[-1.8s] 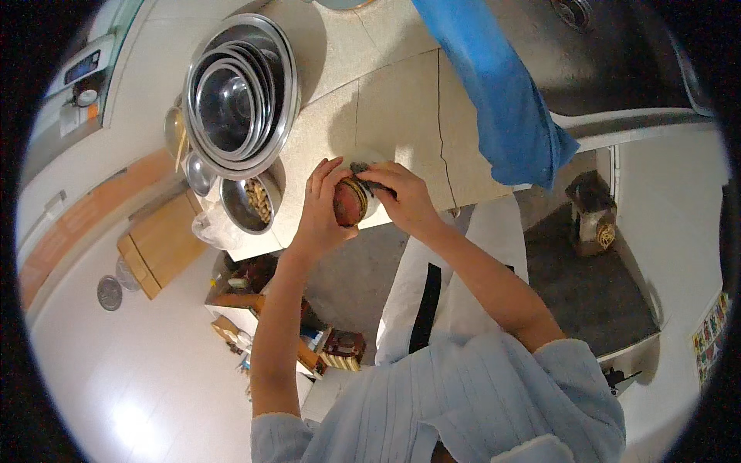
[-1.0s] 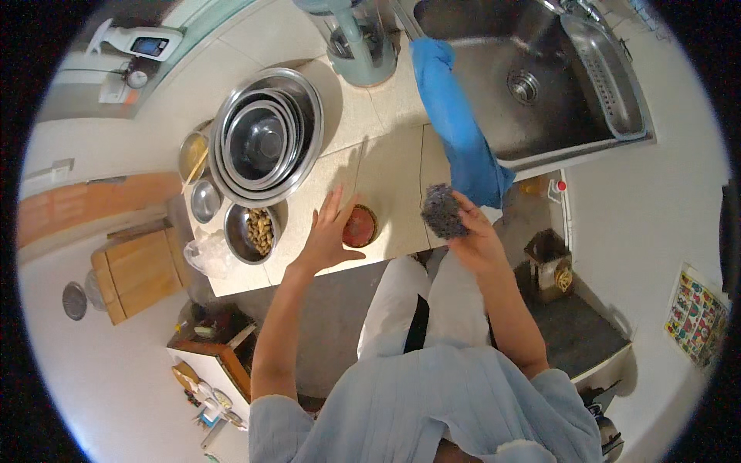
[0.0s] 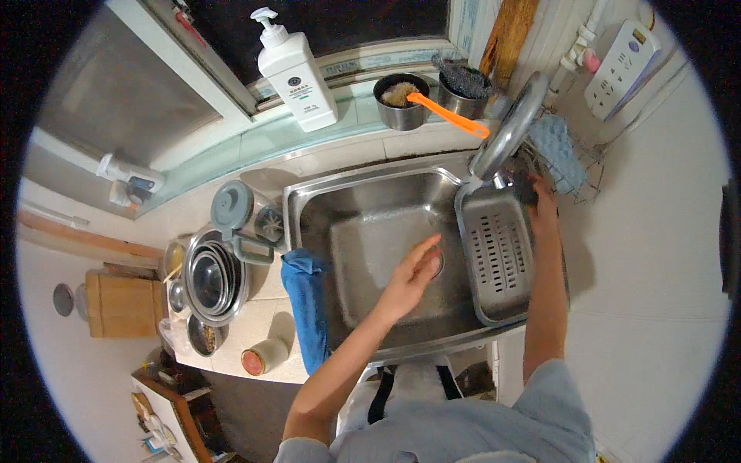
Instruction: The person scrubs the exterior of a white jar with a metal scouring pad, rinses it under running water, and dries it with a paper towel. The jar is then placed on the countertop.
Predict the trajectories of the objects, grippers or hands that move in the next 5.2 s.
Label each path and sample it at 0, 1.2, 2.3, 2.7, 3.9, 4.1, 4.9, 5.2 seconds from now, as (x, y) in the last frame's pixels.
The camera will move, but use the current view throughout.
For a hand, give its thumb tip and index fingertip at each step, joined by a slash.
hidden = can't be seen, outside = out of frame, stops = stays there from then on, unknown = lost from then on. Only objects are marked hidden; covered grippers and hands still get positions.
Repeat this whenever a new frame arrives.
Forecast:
metal scouring pad: (524, 189) (446, 229) (504, 196) (413, 265) (295, 41) (294, 40) (330, 86) (345, 251)
left hand: (440, 267)/(438, 239) (454, 222)/(447, 211) (404, 271)/(395, 249) (404, 302)/(398, 281) (262, 42)/(277, 11) (258, 42)/(278, 12) (270, 88)/(257, 38) (332, 350)/(331, 331)
right hand: (535, 180)/(531, 170) (462, 225)/(453, 213) (506, 194)/(512, 174) (419, 258)/(410, 244) (302, 35)/(301, 28) (302, 34)/(297, 27) (364, 89)/(347, 82) (365, 255)/(349, 249)

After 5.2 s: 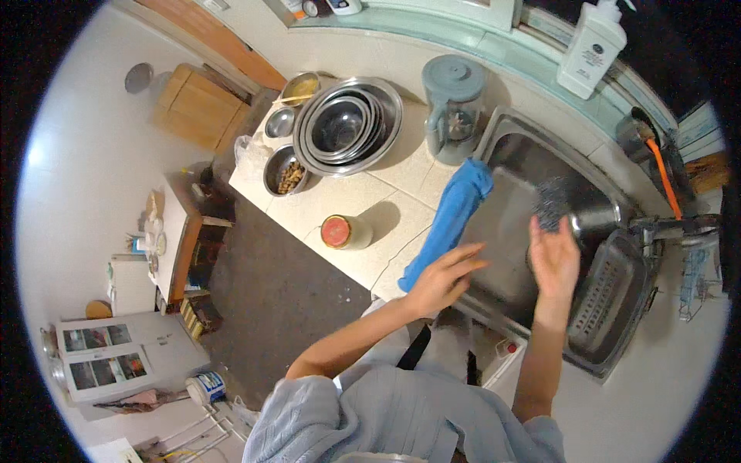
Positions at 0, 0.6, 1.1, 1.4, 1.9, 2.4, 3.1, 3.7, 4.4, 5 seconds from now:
metal scouring pad: (551, 204) (390, 250) (371, 225) (373, 230) (366, 248) (360, 224) (360, 234) (373, 238) (377, 241) (368, 231)
left hand: (464, 277)/(484, 260) (352, 252)/(354, 210) (346, 251)/(352, 213) (347, 252)/(353, 213) (348, 248)/(355, 212) (344, 250)/(353, 214) (341, 247)/(354, 215) (333, 251)/(355, 225) stops
right hand: (566, 221)/(556, 205) (384, 256)/(397, 242) (372, 237)/(376, 221) (372, 244)/(376, 229) (364, 256)/(372, 242) (363, 243)/(364, 227) (360, 253)/(365, 236) (374, 250)/(374, 233) (376, 250)/(374, 234) (371, 246)/(367, 229)

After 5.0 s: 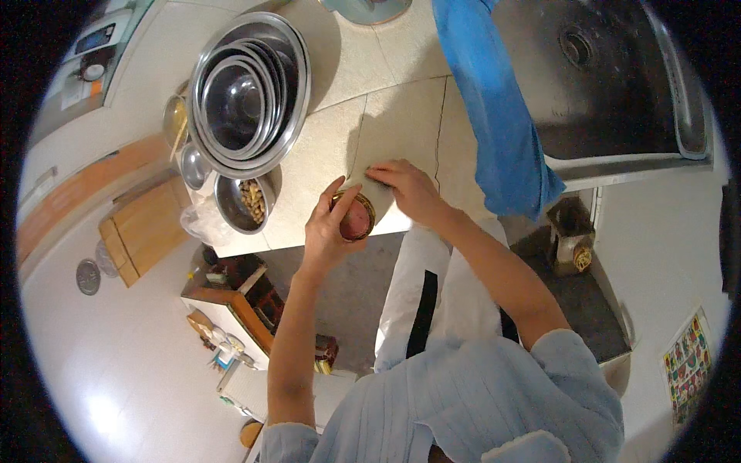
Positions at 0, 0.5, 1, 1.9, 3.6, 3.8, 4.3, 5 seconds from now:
metal scouring pad: (374, 175) (392, 176) (386, 188) (379, 174) (365, 185) (376, 173) (367, 190) (365, 188)
left hand: (361, 236)/(357, 187) (357, 241)/(355, 187) (371, 225)/(323, 188) (367, 222)/(325, 184) (354, 227)/(333, 185) (355, 225)/(335, 181) (353, 228)/(336, 185) (351, 232)/(339, 185)
right hand: (394, 187)/(370, 174) (399, 180)/(382, 165) (384, 199)/(379, 178) (387, 191)/(373, 175) (377, 197)/(361, 184) (383, 183)/(369, 171) (382, 202)/(366, 186) (382, 197)/(368, 181)

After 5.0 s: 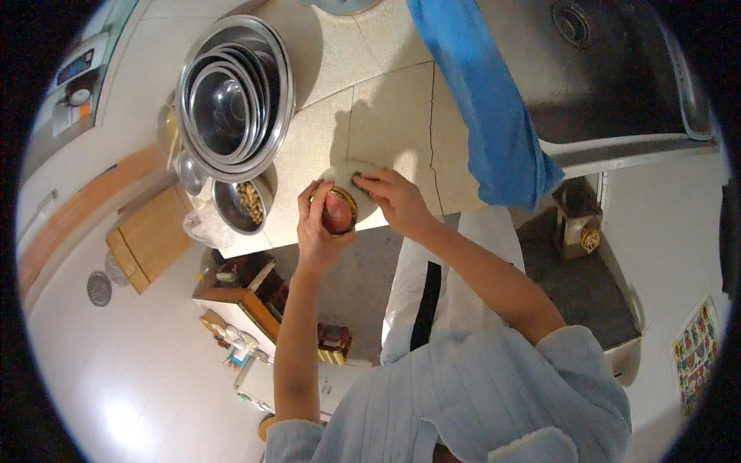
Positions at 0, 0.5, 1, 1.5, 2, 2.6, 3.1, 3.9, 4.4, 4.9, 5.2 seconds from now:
metal scouring pad: (360, 182) (364, 183) (373, 182) (337, 181) (333, 181) (335, 182) (334, 187) (343, 190) (345, 178) (343, 183) (349, 193)
left hand: (349, 227)/(332, 181) (349, 228)/(332, 182) (350, 224)/(310, 177) (351, 224)/(314, 189) (351, 232)/(316, 191) (353, 235)/(316, 192) (355, 237)/(317, 194) (356, 237)/(311, 191) stops
right hand: (379, 189)/(363, 173) (377, 195)/(361, 182) (382, 194)/(369, 179) (349, 193)/(334, 185) (345, 194)/(329, 186) (353, 195)/(336, 189) (349, 189)/(332, 186) (356, 194)/(343, 196) (355, 184)/(338, 178) (364, 197)/(349, 181) (366, 209)/(349, 193)

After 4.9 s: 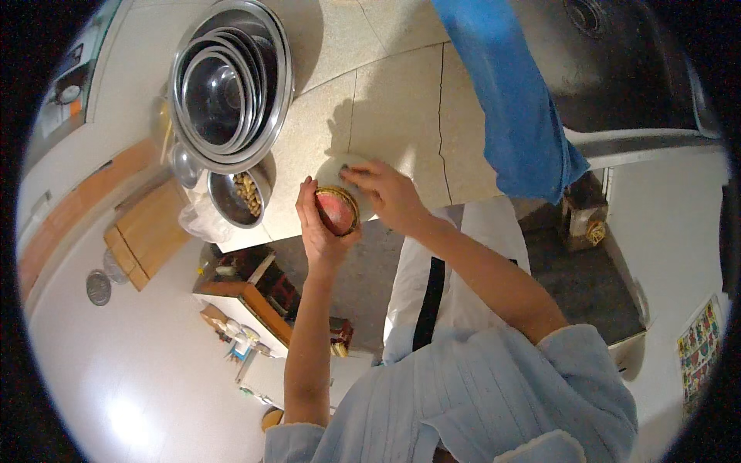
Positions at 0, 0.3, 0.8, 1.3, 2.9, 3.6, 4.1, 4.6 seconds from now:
metal scouring pad: (346, 171) (354, 182) (374, 177) (382, 180) (351, 184) (328, 181) (334, 164) (347, 159)
right hand: (370, 187)/(353, 170) (371, 199)/(353, 182) (381, 198)/(368, 178) (385, 185)/(377, 174) (365, 199)/(355, 185) (344, 195)/(338, 193) (353, 166)/(336, 163) (360, 165)/(345, 157)

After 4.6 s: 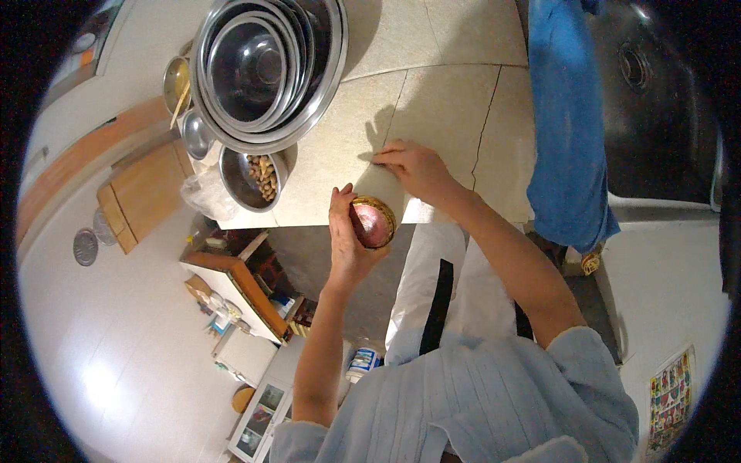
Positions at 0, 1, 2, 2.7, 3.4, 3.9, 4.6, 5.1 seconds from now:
white jar with red and gold lid: (375, 207) (361, 200) (374, 200) stops
metal scouring pad: (377, 162) hidden (413, 163) (373, 166) (399, 183) (369, 170) (386, 156) (367, 155)
left hand: (384, 241)/(354, 194) (375, 222)/(328, 181) (366, 235)/(360, 181) (380, 228)/(338, 182) stops
right hand: (390, 171)/(375, 160) (347, 181)/(338, 178) (412, 161)/(403, 149) (388, 177)/(374, 164) (410, 203)/(397, 183) (391, 183)/(374, 169) (397, 169)/(383, 156) (374, 156)/(359, 156)

